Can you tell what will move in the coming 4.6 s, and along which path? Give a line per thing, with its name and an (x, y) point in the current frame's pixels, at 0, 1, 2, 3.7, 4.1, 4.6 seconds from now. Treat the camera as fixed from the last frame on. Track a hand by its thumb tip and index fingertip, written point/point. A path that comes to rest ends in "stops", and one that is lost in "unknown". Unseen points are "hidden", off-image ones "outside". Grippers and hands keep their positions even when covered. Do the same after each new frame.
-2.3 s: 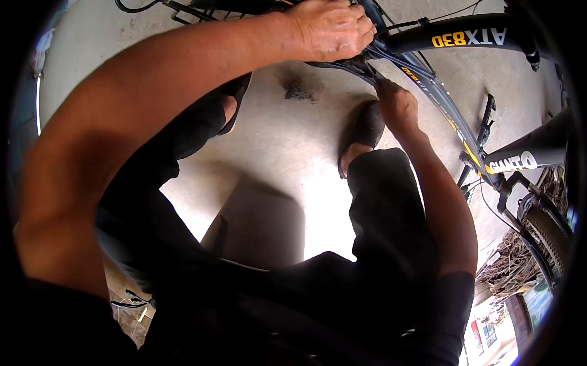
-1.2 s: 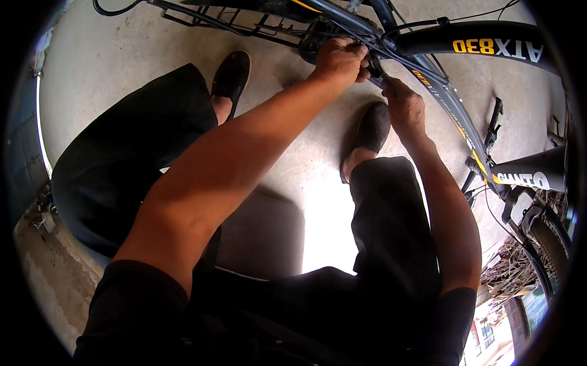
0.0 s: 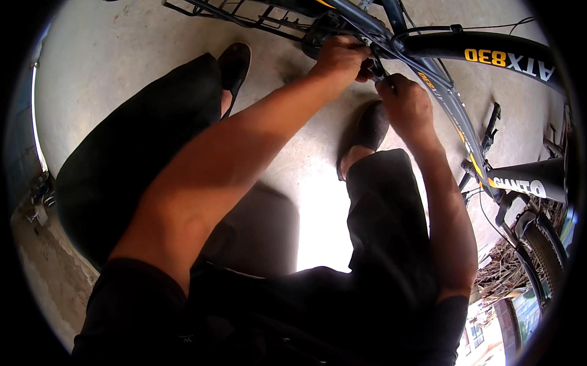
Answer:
left hand: (370, 49)/(371, 53) (370, 49)/(371, 53) (373, 51)/(374, 59) (374, 49)/(374, 57) (375, 48)/(373, 54) (341, 35)/(342, 22)
right hand: (383, 85)/(386, 85) (402, 86)/(401, 81) (398, 88)/(400, 94) (385, 87)/(389, 92) stops

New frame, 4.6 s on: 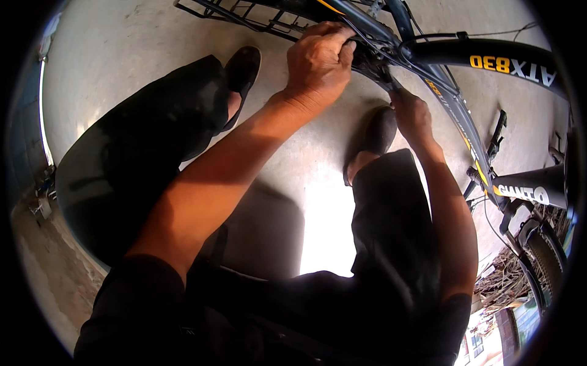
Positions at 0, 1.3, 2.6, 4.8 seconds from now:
dark open-ended wrench: (394, 84) (393, 82) (391, 81) (413, 252)
left hand: (350, 41)/(350, 28) (349, 40)/(350, 32) (344, 38)/(349, 30) (310, 48)/(307, 23)
right hand: (393, 94)/(396, 98) (391, 94)/(392, 93) (389, 93)/(390, 97) (406, 257)/(404, 254)

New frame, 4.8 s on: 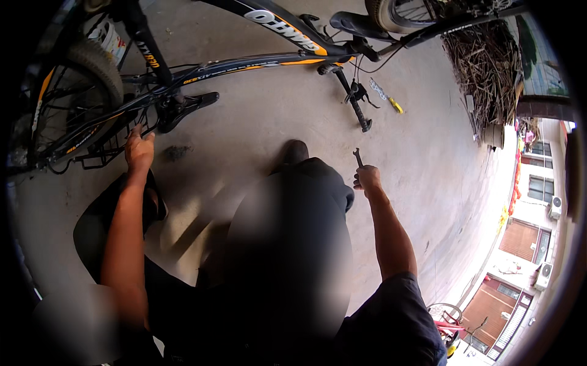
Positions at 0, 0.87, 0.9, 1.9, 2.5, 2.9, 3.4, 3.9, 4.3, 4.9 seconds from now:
dark open-ended wrench: (360, 161) (387, 101) (387, 100) (374, 170) (372, 160) (359, 182) (340, 170) (337, 171) stops
silver multi-hole spanner: (378, 90) (378, 90) (378, 90) (371, 150) (370, 151) (346, 165) (346, 165) (343, 165) (342, 165) (336, 168)
left hand: (150, 132)/(140, 123) (129, 131)/(114, 126) (130, 132)/(115, 127) (128, 128)/(119, 127) (124, 128)/(111, 124) (124, 126)/(110, 120) (133, 127)/(113, 120) stops
right hand: (359, 170)/(356, 171) (387, 106)/(387, 102) (387, 105)/(387, 101) (379, 180)/(378, 172) (371, 168)/(371, 157) (352, 190)/(354, 189) (337, 174)/(342, 178) (337, 175)/(341, 177) (336, 174)/(341, 176) (332, 174)/(337, 177)

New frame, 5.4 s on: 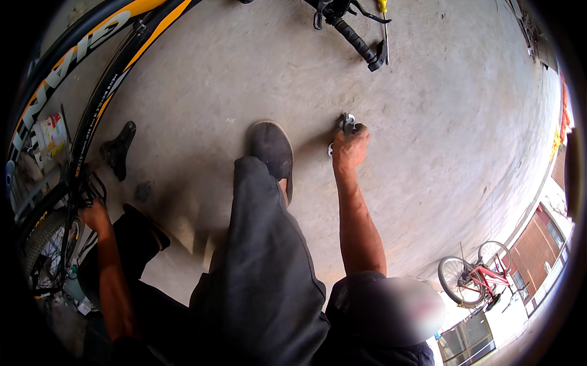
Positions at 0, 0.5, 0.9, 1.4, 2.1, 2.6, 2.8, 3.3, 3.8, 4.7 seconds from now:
dark open-ended wrench: (346, 129) (346, 128) (396, 82) (403, 55) (347, 138) (190, 157) (201, 161) (218, 167) (164, 179) (171, 178)
silver multi-hole spanner: (340, 134) (338, 139) (400, 81) (402, 51) hidden hidden hidden (207, 211) hidden hidden
yellow-handled screwdriver: (385, 16) (385, 16) (385, 16) (399, 25) (307, 150) (141, 268) (144, 271) (134, 258) (131, 251) (135, 269)
left hand: (93, 196)/(83, 204) (94, 195)/(85, 202) (95, 197)/(83, 207) (96, 197)/(86, 204) (128, 218)/(116, 207) (143, 284)/(120, 264) (157, 284)/(146, 272) (146, 270)/(152, 268) (151, 273)/(150, 263) (103, 250)/(113, 242)
right hand: (341, 130)/(354, 129) (342, 127)/(358, 124) (396, 63)/(400, 61) (394, 39)/(403, 46) (332, 165)/(340, 162) (138, 267)/(135, 268) (133, 273)/(128, 271) (183, 213)/(189, 201) (134, 263)/(155, 258) (143, 292)/(148, 268)

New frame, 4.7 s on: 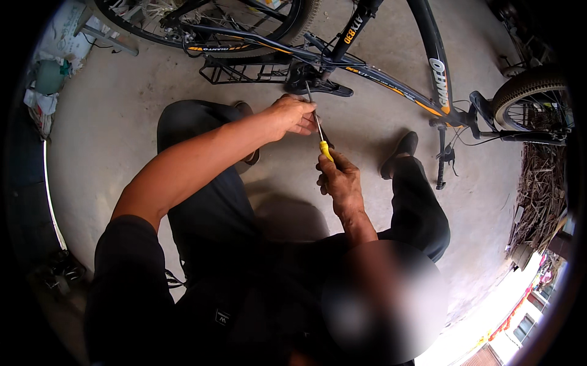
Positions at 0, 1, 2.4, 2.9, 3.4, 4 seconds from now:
yellow-handled screwdriver: (323, 141) (325, 134) (319, 111) (311, 112) (303, 112) (306, 112)
left hand: (315, 102)/(316, 111) (308, 52)/(311, 45) (308, 57)/(315, 56) stops
right hand: (321, 156)/(323, 152) (322, 151)/(315, 158) (317, 131)/(311, 133) (307, 131)/(300, 132) stops

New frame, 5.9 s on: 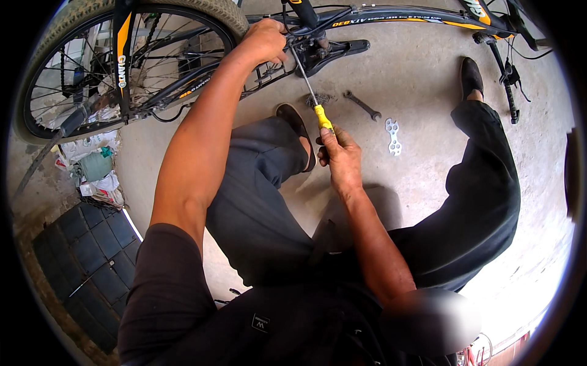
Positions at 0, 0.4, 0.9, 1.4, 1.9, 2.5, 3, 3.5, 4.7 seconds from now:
right hand: (325, 128)/(322, 126) (327, 127)/(323, 126) (326, 129)/(323, 126) (325, 128)/(335, 123) (339, 122)/(326, 130) (337, 123)/(326, 133) (336, 123)/(324, 133) (334, 123)/(326, 129) (330, 126)/(333, 117)

